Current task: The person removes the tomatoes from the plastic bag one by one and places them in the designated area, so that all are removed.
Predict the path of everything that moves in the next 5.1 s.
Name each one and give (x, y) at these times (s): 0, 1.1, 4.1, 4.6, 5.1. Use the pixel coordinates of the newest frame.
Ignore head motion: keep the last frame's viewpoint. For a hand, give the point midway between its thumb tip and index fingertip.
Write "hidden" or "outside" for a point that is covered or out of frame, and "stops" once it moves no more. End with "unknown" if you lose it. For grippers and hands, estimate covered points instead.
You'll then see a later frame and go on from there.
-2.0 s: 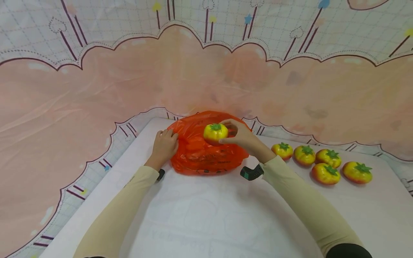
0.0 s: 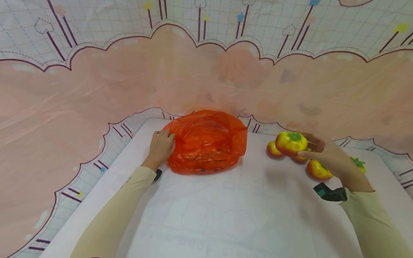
yellow-red tomato with green top: (291, 144) (330, 158) (352, 178) (350, 180) (348, 180)
right hand: (292, 142) (330, 155) (359, 176) (357, 179) (357, 179)

